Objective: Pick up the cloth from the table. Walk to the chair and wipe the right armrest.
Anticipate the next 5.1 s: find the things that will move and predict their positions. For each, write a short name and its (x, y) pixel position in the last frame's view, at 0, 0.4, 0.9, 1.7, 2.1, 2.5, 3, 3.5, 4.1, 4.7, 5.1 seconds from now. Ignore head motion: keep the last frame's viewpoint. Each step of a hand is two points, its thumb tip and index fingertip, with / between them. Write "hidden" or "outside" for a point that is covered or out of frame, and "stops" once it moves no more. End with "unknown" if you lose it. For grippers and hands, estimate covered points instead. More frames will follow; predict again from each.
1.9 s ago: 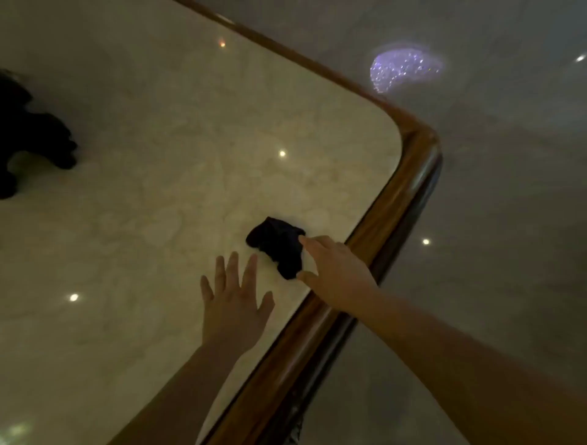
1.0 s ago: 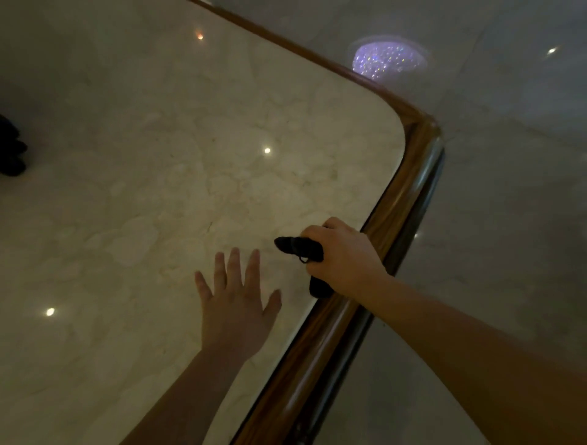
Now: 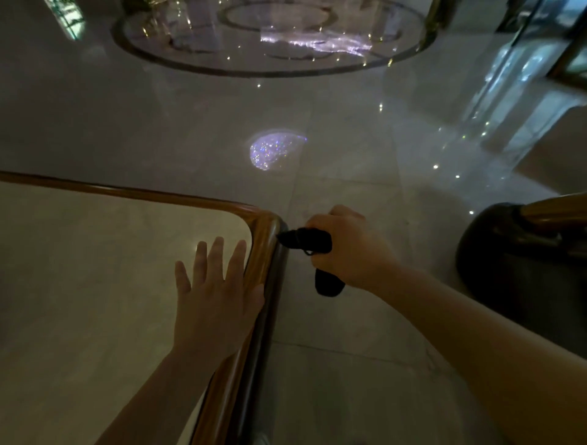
small black cloth: (318, 250) (420, 248) (524, 263) outside outside hidden hidden hidden outside outside outside
left hand: (258, 282)/(240, 246) (334, 268)/(309, 228) (419, 269)/(385, 218) outside/(578, 312) outside outside outside outside outside outside outside
right hand: (315, 254)/(303, 236) (408, 254)/(398, 231) (499, 265)/(488, 238) outside outside unknown

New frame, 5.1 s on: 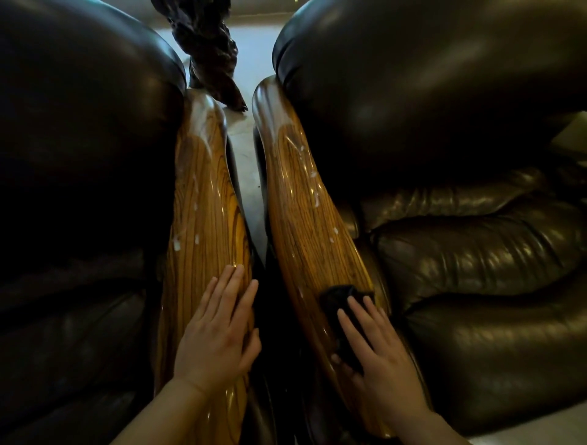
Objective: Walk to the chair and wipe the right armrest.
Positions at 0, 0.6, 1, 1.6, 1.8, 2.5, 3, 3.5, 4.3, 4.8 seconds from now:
small black cloth: (345, 317) (387, 355) (310, 310) (341, 258) (331, 281) (313, 218) (301, 234) (306, 240) (290, 200) (305, 176)
left hand: (256, 329)/(251, 280) (252, 328)/(247, 282) (253, 329)/(249, 283) (252, 327)/(250, 282) (251, 330)/(249, 284) (252, 335)/(252, 288) (259, 282)/(255, 250) (258, 279)/(253, 245) (258, 282)/(254, 254) (258, 281)/(255, 254)
right hand: (337, 353)/(341, 308) (367, 377)/(388, 338) (316, 350)/(301, 319) (322, 278)/(339, 250) (315, 318)/(319, 279) (296, 241)/(309, 212) (292, 268)/(294, 233) (299, 277)/(294, 239) (286, 237)/(283, 204) (290, 188)/(307, 170)

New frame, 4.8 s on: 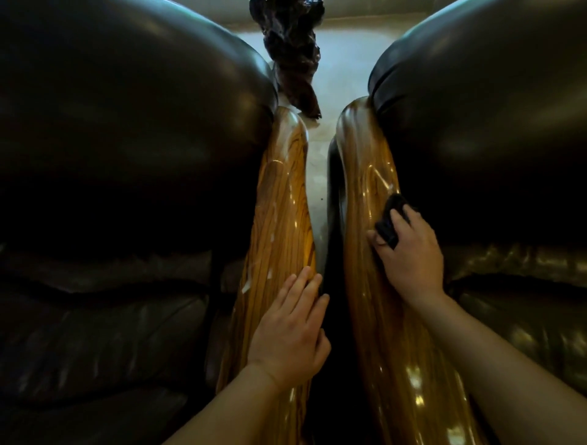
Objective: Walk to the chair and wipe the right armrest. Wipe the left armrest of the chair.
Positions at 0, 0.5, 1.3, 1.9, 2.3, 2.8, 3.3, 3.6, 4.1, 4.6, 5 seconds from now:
small black cloth: (392, 220) (394, 234) (381, 217) (361, 160) (369, 296) (373, 193) (407, 385) (390, 299) (421, 400) (302, 331) (232, 360)
left hand: (325, 330)/(324, 297) (323, 326)/(321, 288) (321, 328)/(321, 289) (318, 328)/(320, 291) (318, 328)/(320, 292) (319, 326)/(320, 288) (320, 324)/(320, 290) (322, 324)/(320, 289) (263, 430)/(252, 377) (265, 429)/(252, 379) (252, 428)/(252, 402)
right hand: (374, 232)/(395, 213) (375, 248)/(398, 227) (364, 244)/(369, 215) (349, 177)/(352, 165) (364, 325)/(348, 311) (362, 215)/(361, 191) (410, 415)/(389, 386) (371, 336)/(368, 301) (401, 435)/(397, 386) (288, 342)/(286, 299) (240, 381)/(227, 362)

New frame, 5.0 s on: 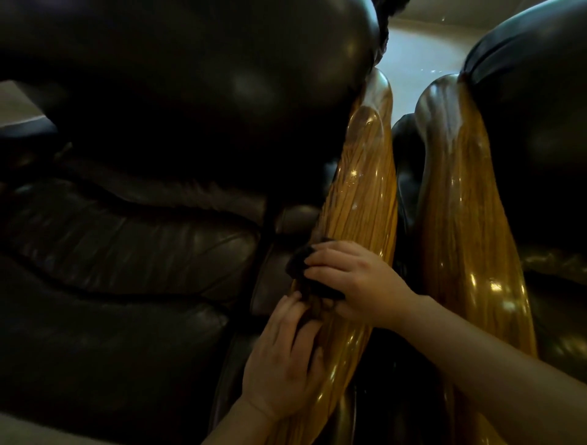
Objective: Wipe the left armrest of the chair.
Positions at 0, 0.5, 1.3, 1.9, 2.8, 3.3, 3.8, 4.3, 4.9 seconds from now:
small black cloth: (312, 273) (332, 287) (329, 244) (349, 272) (318, 333) (362, 246) (367, 192) (362, 212) (363, 169)
left hand: (319, 342)/(316, 322) (318, 345)/(314, 321) (317, 342)/(315, 320) (318, 345)/(316, 316) (302, 317)/(301, 279) (338, 237)/(329, 205) (355, 256)/(348, 218) (352, 253)/(345, 224) (350, 250)/(342, 213)
right hand: (318, 292)/(306, 274) (332, 304)/(327, 278) (315, 259)/(311, 232) (353, 297)/(346, 270) (313, 357)/(307, 308) (362, 252)/(351, 220) (358, 195)/(352, 169) (356, 216)/(346, 201) (356, 170)/(356, 150)

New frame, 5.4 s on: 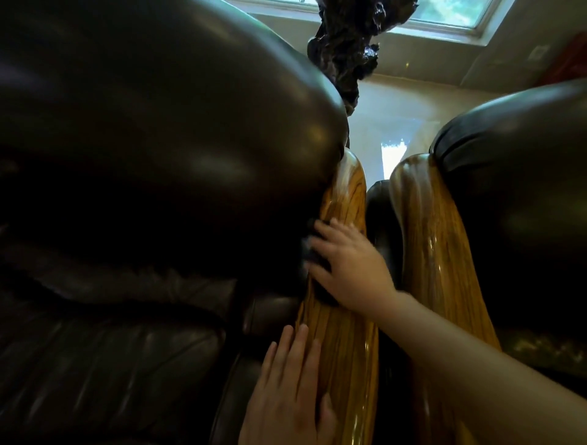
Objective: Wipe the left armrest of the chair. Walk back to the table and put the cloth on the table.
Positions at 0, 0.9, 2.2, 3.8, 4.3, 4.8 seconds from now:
small black cloth: (319, 261) (312, 262) (287, 438) outside hidden hidden
left hand: (323, 399)/(313, 343) (323, 395)/(311, 337) outside unknown
right hand: (307, 263)/(307, 235) (289, 256)/(300, 237) outside/(267, 390) outside unknown

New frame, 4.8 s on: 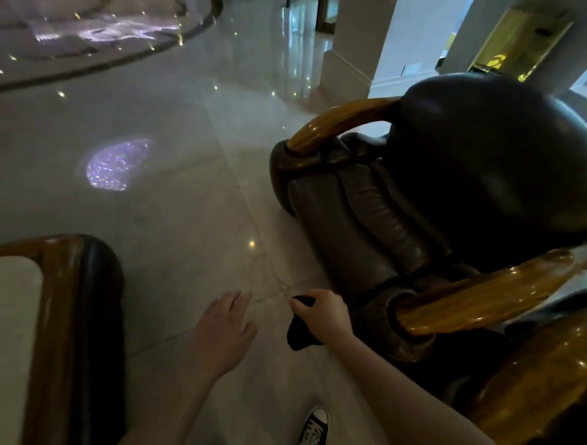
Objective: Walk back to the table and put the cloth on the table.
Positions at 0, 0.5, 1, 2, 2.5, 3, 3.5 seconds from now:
small black cloth: (302, 326) (249, 348) (175, 331) (11, 348) outside outside outside
left hand: (254, 319)/(246, 294) (176, 350)/(182, 311) (91, 350)/(98, 318) outside outside outside outside
right hand: (291, 300)/(297, 310) (240, 317)/(247, 329) (161, 304)/(169, 310) outside outside outside outside

